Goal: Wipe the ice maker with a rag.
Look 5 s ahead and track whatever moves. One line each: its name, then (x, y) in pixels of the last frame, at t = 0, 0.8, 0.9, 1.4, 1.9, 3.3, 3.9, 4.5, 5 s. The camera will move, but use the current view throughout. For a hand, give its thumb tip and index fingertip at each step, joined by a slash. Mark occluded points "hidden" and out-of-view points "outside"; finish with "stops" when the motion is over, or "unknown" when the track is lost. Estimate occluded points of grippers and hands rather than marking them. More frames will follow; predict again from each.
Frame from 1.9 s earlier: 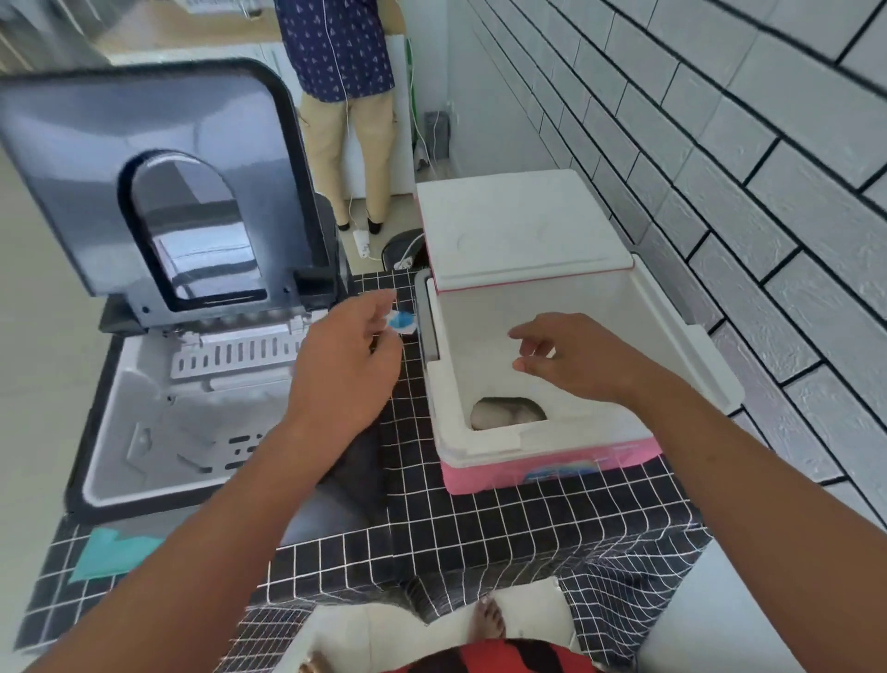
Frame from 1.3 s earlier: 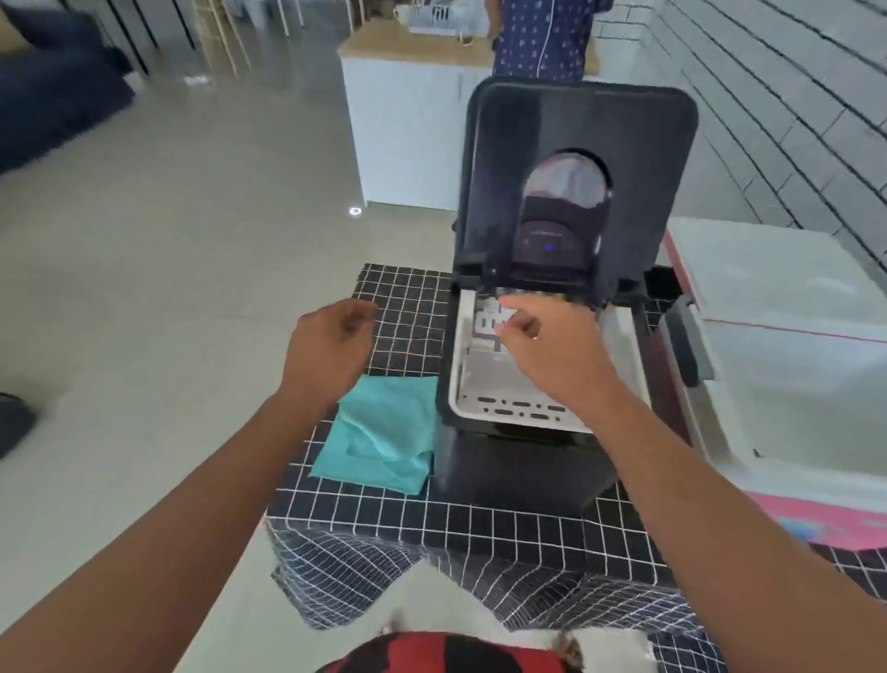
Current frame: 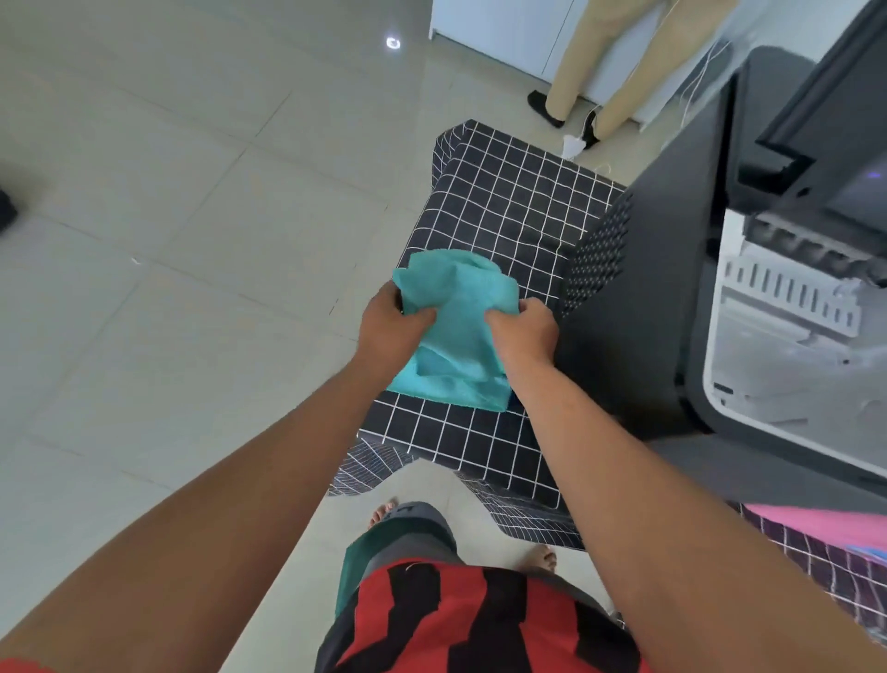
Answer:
teal rag: (455, 327) (636, 330) (636, 337) (688, 305) (700, 340) (755, 490) (856, 518) (840, 510) outside
left hand: (432, 311)/(423, 295) (645, 222)/(615, 222) (646, 245)/(584, 197) (737, 292)/(766, 263) (738, 314)/(768, 255) (795, 484)/(817, 438) (886, 514)/(884, 458) (862, 506)/(868, 464) outside
right hand: (493, 315)/(499, 314) (748, 294)/(767, 275) (733, 290)/(744, 277) (771, 363)/(774, 326) (870, 477)/(829, 427) outside outside outside outside

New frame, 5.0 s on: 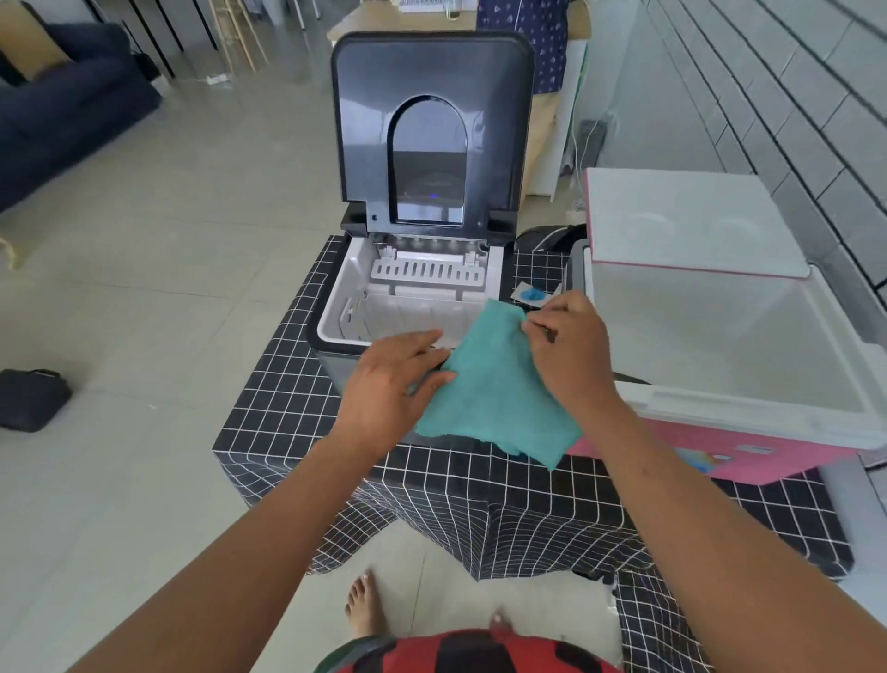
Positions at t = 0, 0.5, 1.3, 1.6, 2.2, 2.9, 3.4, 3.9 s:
teal rag: (496, 389) (482, 382) (504, 323) (489, 363) (491, 364) (501, 392) (387, 384) (240, 313)
left hand: (447, 370)/(441, 349) (442, 368)/(444, 348) (451, 372)/(446, 344) (450, 368)/(447, 345) (450, 367)/(447, 347) (492, 361)/(468, 346) (355, 328)/(360, 326) (227, 235)/(232, 236)
right hand: (531, 323)/(525, 320) (496, 336)/(492, 307) (504, 267)/(497, 250) (495, 315)/(486, 293) (500, 311)/(494, 290) (514, 350)/(512, 338) (441, 349)/(436, 349) (357, 166)/(362, 131)

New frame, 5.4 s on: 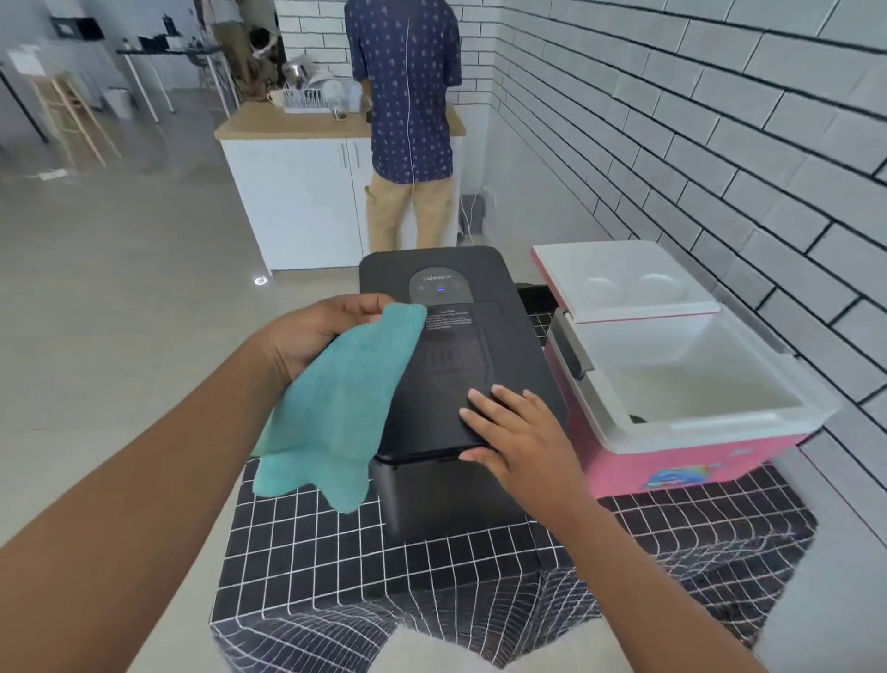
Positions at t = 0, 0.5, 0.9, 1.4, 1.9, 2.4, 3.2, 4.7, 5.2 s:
teal rag: (340, 409) (399, 410) (480, 418) (482, 357) (485, 384) (434, 409) (402, 337) (385, 419) (252, 452)
left hand: (385, 326)/(401, 324) (448, 324)/(455, 326) (450, 343)/(456, 342) (415, 347)/(399, 319) (403, 358)/(396, 324) (337, 406)/(372, 373) (414, 299)/(372, 276) (321, 387)/(320, 404) (174, 396)/(177, 400)
right hand: (463, 453)/(464, 418) (479, 375)/(483, 396) (528, 354)/(527, 334) (474, 318)/(479, 287) (470, 348)/(478, 311) (463, 344)/(457, 310) (489, 320)/(492, 292) (427, 348)/(446, 356) (288, 411)/(275, 398)

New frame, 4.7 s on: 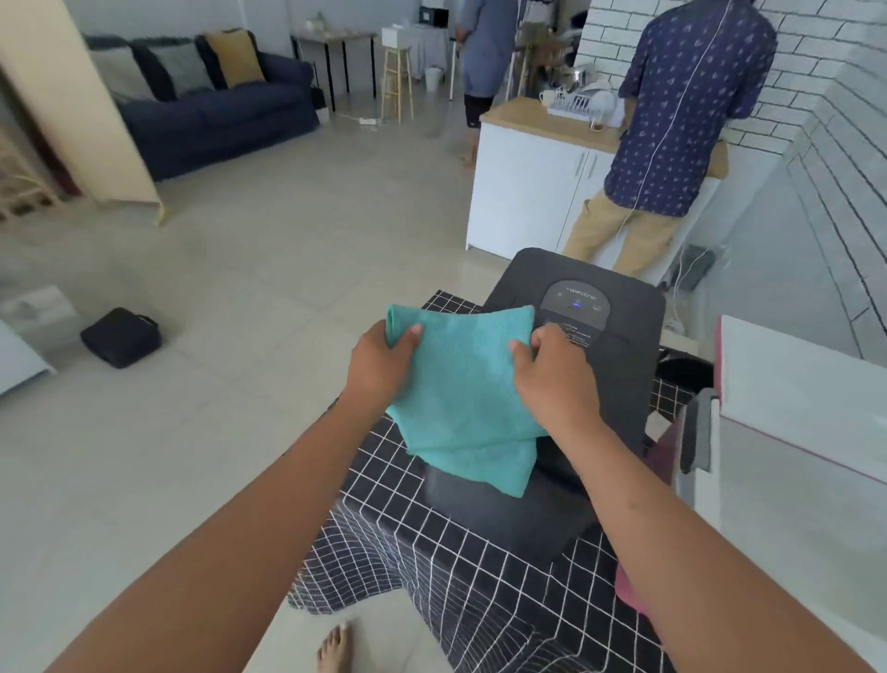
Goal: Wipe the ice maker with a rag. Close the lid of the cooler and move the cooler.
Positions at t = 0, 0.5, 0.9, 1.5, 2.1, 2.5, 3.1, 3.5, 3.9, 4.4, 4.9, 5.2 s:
teal rag: (464, 391) (322, 327) (359, 385) (382, 395) (380, 418) stops
left hand: (417, 325)/(412, 340) (328, 282)/(330, 287) (368, 350)/(372, 352) (374, 371)/(373, 367) (409, 230)/(421, 237) (628, 236)/(648, 231) (792, 374)/(753, 363) (795, 368)/(741, 368) (817, 335)/(783, 335) outside/(859, 253) outside outside
right hand: (519, 339)/(532, 356) (391, 334)/(386, 319) (407, 398)/(410, 380) (420, 395)/(448, 380) (452, 256)/(476, 234) (720, 319)/(752, 300) outside outside outside outside outside outside

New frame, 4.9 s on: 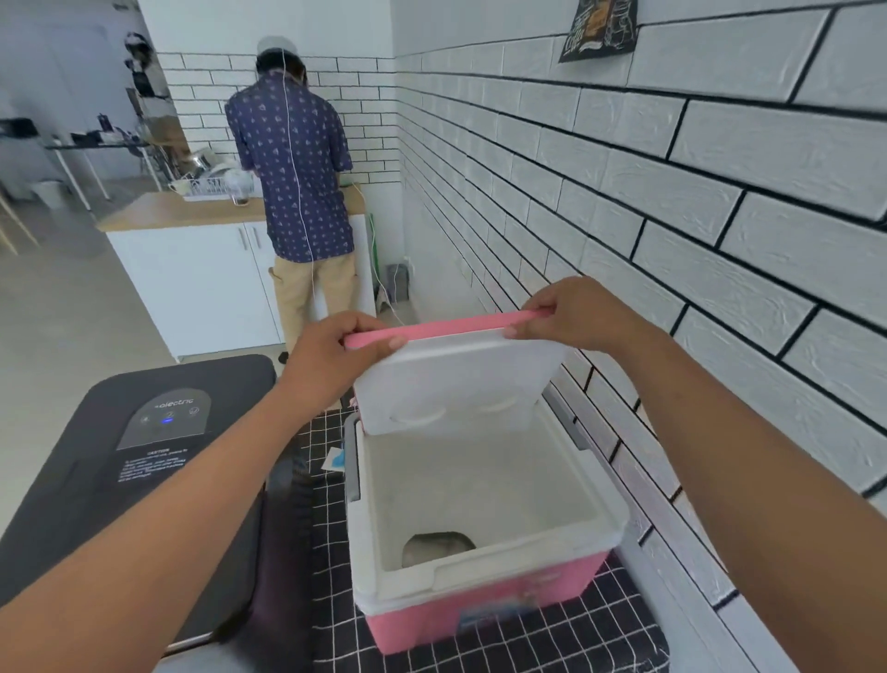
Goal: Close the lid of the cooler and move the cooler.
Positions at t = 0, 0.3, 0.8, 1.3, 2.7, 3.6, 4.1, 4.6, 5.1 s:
pink and white cooler: (478, 506) (478, 506) (478, 506) (478, 506) (478, 506) (478, 506) (476, 509) (476, 529) outside
left hand: (400, 342)/(391, 336) (420, 455)/(426, 413) (421, 582)/(451, 492) (461, 519)/(436, 471) (429, 445)/(360, 408) (444, 425)/(417, 391) (425, 411)/(449, 376) (425, 418)/(460, 394) (502, 505)/(579, 504)
right hand: (504, 335)/(521, 328) (532, 449)/(505, 410) (550, 546)/(504, 472) (512, 514)/(505, 459) (524, 414)/(562, 407) (530, 412)/(521, 375) (506, 402)/(491, 372) (533, 447)/(522, 408) outside/(715, 601)

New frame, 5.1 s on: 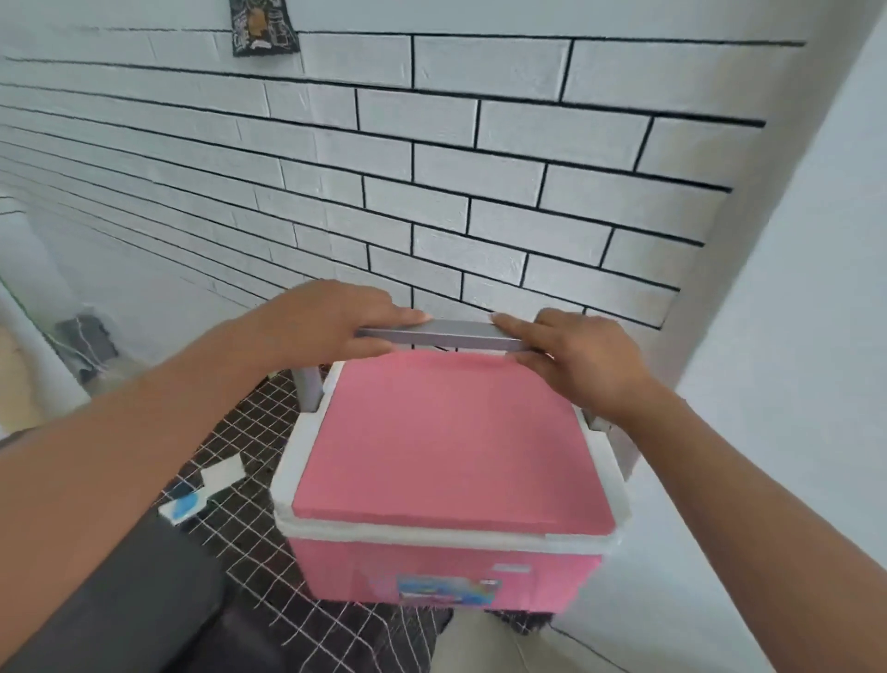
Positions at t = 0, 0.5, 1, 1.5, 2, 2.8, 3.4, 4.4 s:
pink and white cooler: (450, 472) (597, 579) outside outside hidden hidden hidden hidden
left hand: (394, 341)/(431, 311) (581, 431)/(633, 406) outside outside unknown
right hand: (513, 351)/(495, 317) (747, 484)/(720, 431) outside unknown

